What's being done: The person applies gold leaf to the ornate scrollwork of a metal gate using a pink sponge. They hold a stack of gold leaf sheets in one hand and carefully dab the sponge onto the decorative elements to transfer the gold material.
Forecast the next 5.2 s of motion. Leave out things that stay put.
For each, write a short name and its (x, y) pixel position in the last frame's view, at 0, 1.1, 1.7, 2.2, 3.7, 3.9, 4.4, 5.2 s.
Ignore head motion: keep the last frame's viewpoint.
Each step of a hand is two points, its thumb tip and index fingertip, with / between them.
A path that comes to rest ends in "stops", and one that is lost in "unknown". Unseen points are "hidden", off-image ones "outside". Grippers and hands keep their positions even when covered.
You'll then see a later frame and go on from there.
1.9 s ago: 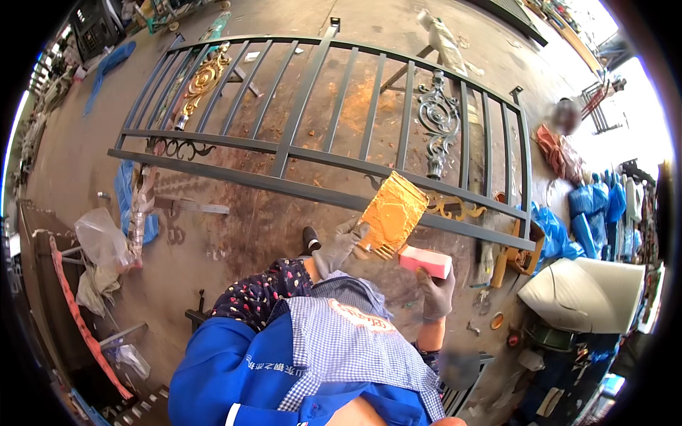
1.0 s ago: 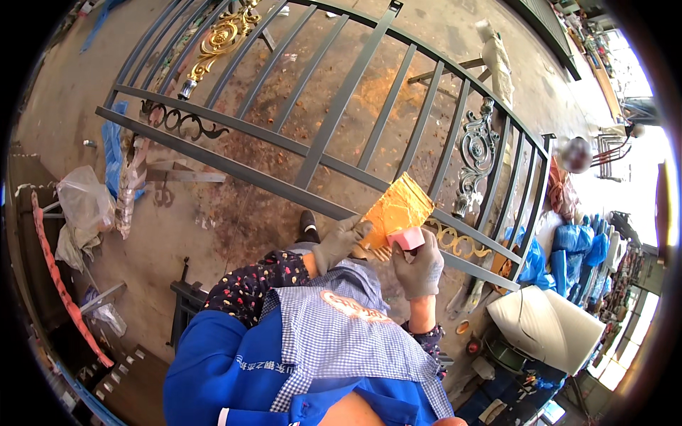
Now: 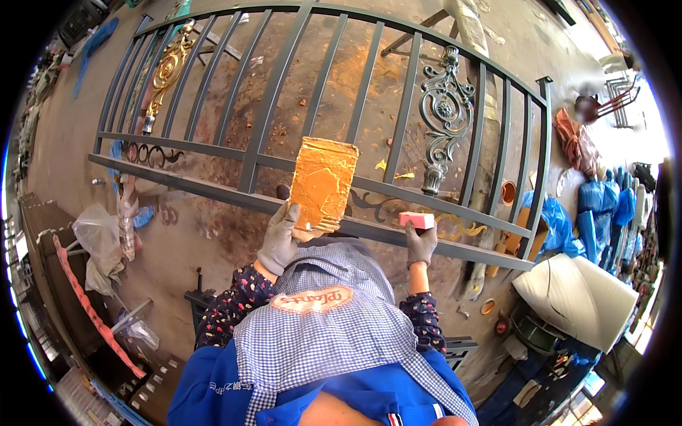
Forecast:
gold-coated cardboard pad: (322, 186) (296, 168) (294, 172) (285, 184) (257, 181) (259, 173) (261, 157) (263, 145)
pink sponge: (417, 220) (424, 215) (385, 221) (385, 228) (366, 204) (379, 206) (372, 204) (375, 219)
left hand: (294, 203)/(313, 196) (268, 183)/(286, 179) (265, 190)/(283, 185) (261, 206)/(278, 195) (234, 205)/(251, 193) (235, 197)/(251, 187) (231, 182)/(243, 176) (230, 155)/(248, 157)
right hand: (408, 220)/(420, 217) (415, 212)/(428, 215) (388, 226)/(387, 212) (392, 228)/(380, 219) (362, 208)/(369, 197) (371, 209)/(382, 201) (362, 208)/(373, 207) (366, 216)/(380, 221)

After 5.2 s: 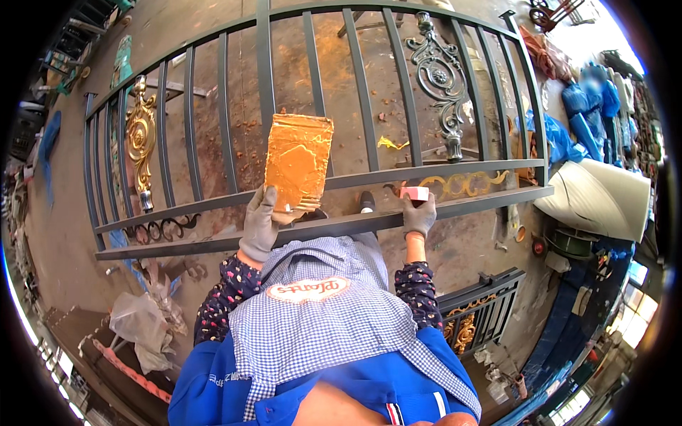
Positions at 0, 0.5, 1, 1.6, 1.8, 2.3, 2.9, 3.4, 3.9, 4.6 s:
gold-coated cardboard pad: (297, 165) (296, 167) (297, 167) (294, 169) (296, 168) (299, 172) (312, 173) (346, 189) (346, 207) (339, 227)
pink sponge: (415, 193) (407, 197) (407, 192) (413, 191) (425, 192) (408, 195) (408, 199) (442, 195) (423, 202) (440, 197)
left hand: (270, 187)/(285, 181) (269, 191)/(282, 181) (269, 189)/(283, 181) (267, 192)/(279, 182) (267, 192)/(281, 182) (271, 193)/(284, 184) (287, 199)/(301, 189) (329, 220)/(337, 205) (335, 242)/(341, 221) (330, 263)/(334, 242)
right hand: (405, 194)/(419, 193) (398, 197)/(411, 196) (398, 193)/(413, 192) (405, 194)/(419, 193) (412, 193)/(427, 193) (401, 197)/(415, 193) (409, 205)/(411, 191) (442, 200)/(444, 187) (430, 205)/(418, 197) (441, 193)/(431, 195)

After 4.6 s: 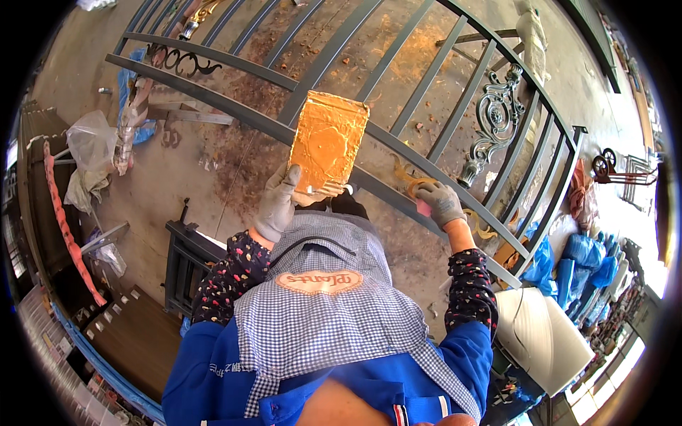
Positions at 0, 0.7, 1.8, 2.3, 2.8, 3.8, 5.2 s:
gold-coated cardboard pad: (327, 145) (322, 160) (403, 195) (332, 195) (314, 151) (332, 119) (332, 121)
pink sponge: (423, 206) (435, 203) (414, 230) (428, 189) (414, 166) (404, 168) (421, 182)
left hand: (295, 168)/(311, 159) (294, 188)/(309, 176) (382, 222)/(385, 204) (313, 224)/(322, 207) (289, 172)/(307, 164) (303, 128)/(320, 130) (301, 129)/(320, 130)
right hand: (426, 202)/(417, 197) (442, 203)/(433, 194) (410, 237)/(417, 221) (420, 194)/(432, 186) (402, 167)/(418, 169) (396, 169)/(410, 175) (410, 184)/(426, 183)

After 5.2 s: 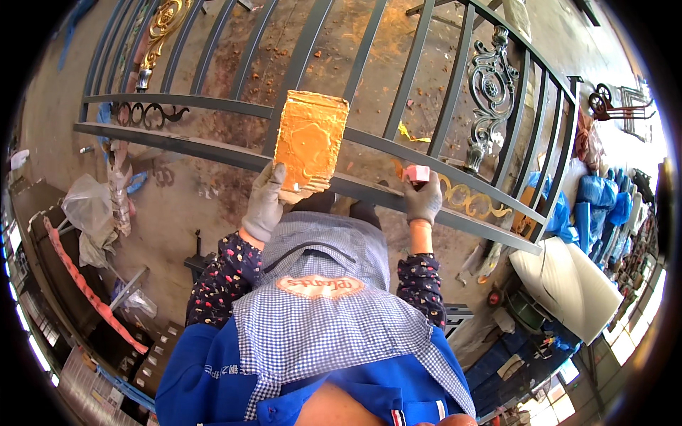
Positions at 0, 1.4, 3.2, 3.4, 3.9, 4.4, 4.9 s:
gold-coated cardboard pad: (309, 144) (310, 147) (324, 185) (328, 194) (331, 203) (338, 195) (343, 168)
pink sponge: (417, 174) (423, 167) (432, 193) (427, 194) (433, 195) (451, 186) (441, 182)
left hand: (279, 165)/(299, 155) (282, 169)/(300, 158) (307, 220)/(317, 199) (311, 231)/(319, 208) (318, 239)/(325, 216) (322, 231)/(330, 207) (320, 196)/(332, 181)
right hand: (406, 178)/(422, 173) (413, 170)/(427, 175) (436, 196)/(428, 186) (432, 195)/(420, 188) (438, 194)/(426, 186) (443, 190)/(455, 180) (430, 182)/(443, 180)

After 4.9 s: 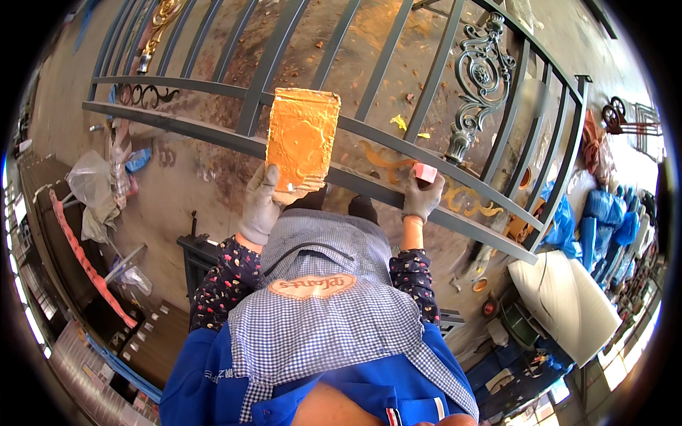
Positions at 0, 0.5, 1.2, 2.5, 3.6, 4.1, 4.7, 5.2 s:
gold-coated cardboard pad: (300, 142) (303, 132) (299, 132) (322, 158) (319, 189) (344, 196) (356, 238) (327, 268)
pink sponge: (424, 173) (436, 181) (412, 167) (434, 176) (433, 190) (419, 206) (381, 269) (438, 173)
left hand: (271, 166)/(292, 156) (271, 154)/(289, 147) (266, 152)/(286, 145) (294, 188)/(311, 174) (302, 227)/(312, 207) (327, 233)/(334, 210) (350, 267)/(355, 247) (327, 298)/(333, 273)
right hand: (411, 171)/(427, 170) (422, 173)/(435, 179) (402, 166)/(418, 168) (426, 182)/(439, 179) (435, 186)/(421, 181) (413, 217)/(415, 198) (382, 274)/(376, 265) (430, 188)/(427, 173)

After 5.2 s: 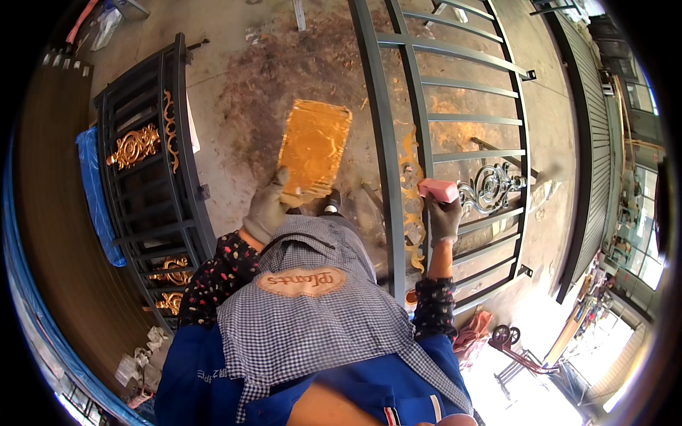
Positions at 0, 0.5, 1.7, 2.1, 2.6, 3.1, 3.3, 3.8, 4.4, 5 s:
gold-coated cardboard pad: (313, 150) (296, 164) (301, 179) (303, 181) (298, 181) (309, 175) (312, 173) (312, 175) (325, 166) (326, 115)
pink sponge: (438, 190) (404, 184) (400, 186) (406, 202) (409, 196) (410, 196) (402, 178) (399, 183) (407, 186) (401, 151)
left hand: (282, 168)/(301, 162) (277, 191)/(293, 174) (283, 208)/(297, 189) (286, 210)/(300, 190) (280, 210)/(297, 192) (290, 204)/(303, 187) (293, 200)/(305, 185) (292, 204)/(304, 187) (303, 192)/(317, 175) (299, 130)/(313, 125)
right hand: (423, 192)/(430, 183) (407, 187)/(402, 173) (403, 187)/(400, 176) (409, 196)/(400, 191) (412, 194)/(411, 186) (411, 197)/(412, 186) (403, 184)/(405, 173) (405, 186)/(405, 175) (403, 194)/(412, 181) (403, 156)/(405, 144)

